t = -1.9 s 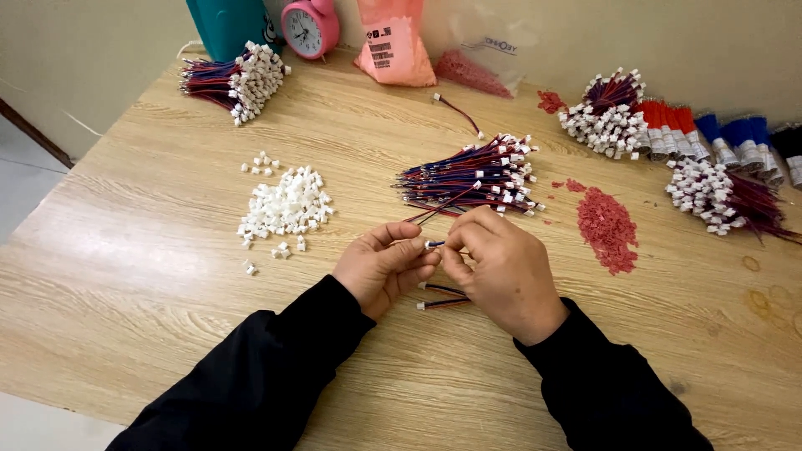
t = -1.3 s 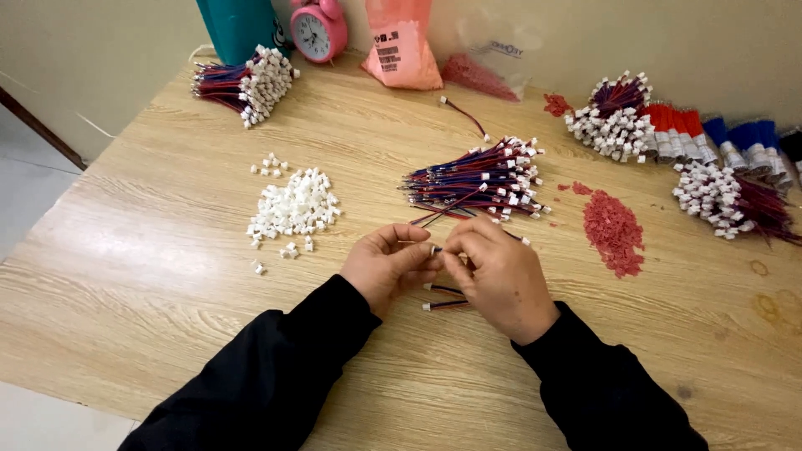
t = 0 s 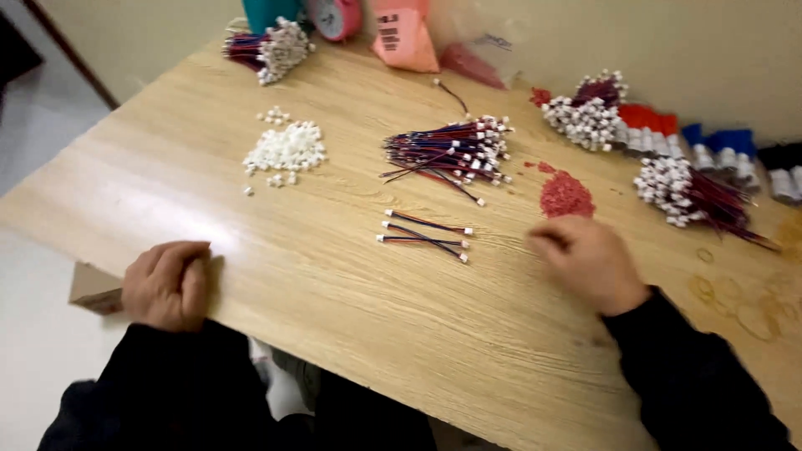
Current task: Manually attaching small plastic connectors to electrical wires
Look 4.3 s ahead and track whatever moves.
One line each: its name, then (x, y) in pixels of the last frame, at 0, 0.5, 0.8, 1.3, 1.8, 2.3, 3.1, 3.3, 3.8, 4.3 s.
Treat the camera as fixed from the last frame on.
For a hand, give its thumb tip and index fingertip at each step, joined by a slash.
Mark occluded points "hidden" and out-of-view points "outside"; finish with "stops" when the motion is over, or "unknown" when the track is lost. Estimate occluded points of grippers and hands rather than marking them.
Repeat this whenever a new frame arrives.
red and blue wire with white connectors: (429, 223) (426, 221) (425, 218) (298, 259) (288, 255) (319, 249) outside hidden hidden hidden
red and blue wire with white connectors: (420, 239) (420, 231) (418, 217) (422, 220) (422, 220) (422, 220) hidden hidden hidden hidden
left hand: (191, 261)/(204, 248) (330, 268)/(330, 247) (395, 252)/(402, 261) (299, 236)/(322, 235) (287, 241)/(305, 237) (328, 247)/(342, 246) outside unknown
right hand: (528, 240)/(526, 237) (440, 239)/(446, 237) (433, 245)/(441, 247) (540, 203)/(539, 203) (526, 207)/(531, 206) (510, 198)/(519, 211) outside outside unknown

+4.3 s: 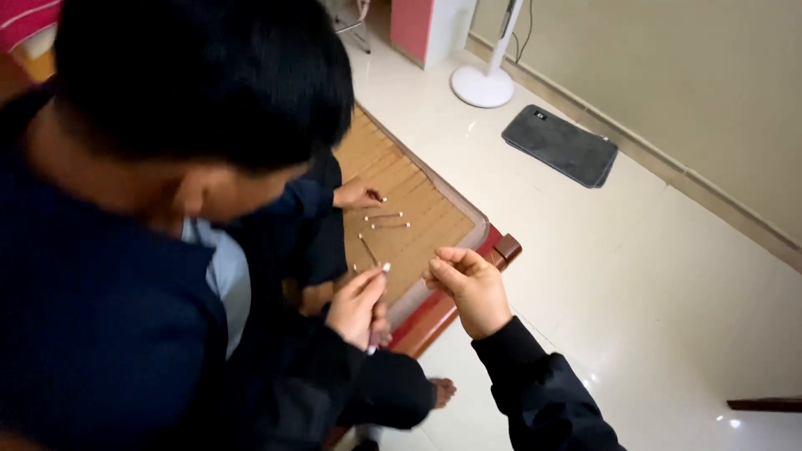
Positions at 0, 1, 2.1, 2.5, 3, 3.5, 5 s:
red and blue wire with white connectors: (377, 308) (380, 285) (372, 218) (370, 225) (367, 228) (369, 231) (372, 237)
left hand: (383, 278)/(383, 268) (385, 267)/(381, 271) (369, 207)/(372, 208) (374, 203)/(368, 197) (366, 207)/(368, 219) (371, 209)/(359, 198) (372, 227)/(374, 232)
right hand: (432, 263)/(438, 254) (384, 234)/(394, 229) (385, 227)/(390, 219) (385, 233)/(391, 226) (375, 232)/(382, 224) stops

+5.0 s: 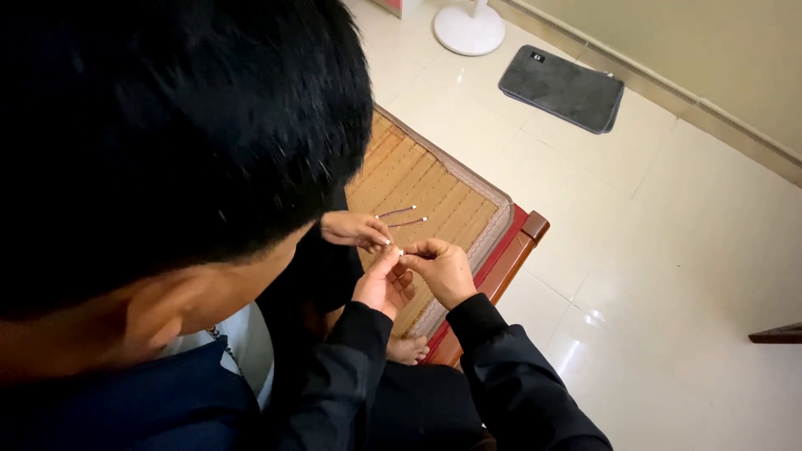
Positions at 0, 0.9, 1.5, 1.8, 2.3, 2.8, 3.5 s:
left hand: (397, 248)/(399, 251) (406, 252)/(407, 259) (408, 250)/(408, 259) (408, 249)/(409, 257) (410, 248)/(407, 258) (412, 244)/(403, 246) (416, 246)/(414, 255)
right hand: (399, 262)/(406, 249) (406, 263)/(410, 251) (410, 257)/(413, 249) (410, 261)/(417, 250) (416, 258)/(416, 250) stops

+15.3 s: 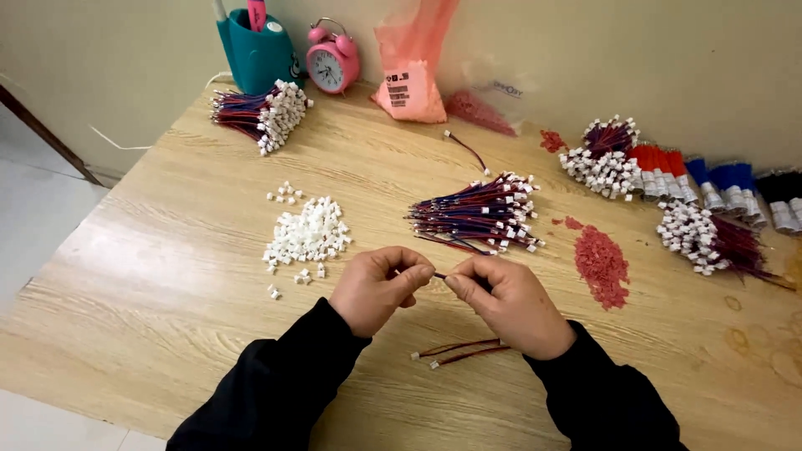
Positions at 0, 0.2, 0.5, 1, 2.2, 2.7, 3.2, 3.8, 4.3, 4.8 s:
red and blue wire with white connector: (446, 278) (449, 273) (451, 274) (453, 282) (454, 288) (453, 291) stops
small white plastic connector: (274, 292) (274, 292) (274, 292) (274, 292) hidden hidden hidden (438, 289) stops
left hand: (429, 270)/(428, 269) (429, 264)/(431, 264) (430, 266)/(432, 266) (437, 271)/(439, 275) (291, 283)/(293, 278) (297, 288)/(292, 283) (294, 296)/(288, 296) (427, 284)/(431, 274) (435, 294)/(435, 286) (438, 289)/(436, 287)
right hand: (449, 277)/(447, 286) (453, 274)/(450, 282) (454, 272)/(451, 281) (456, 277)/(444, 271) (454, 291)/(454, 297) stops

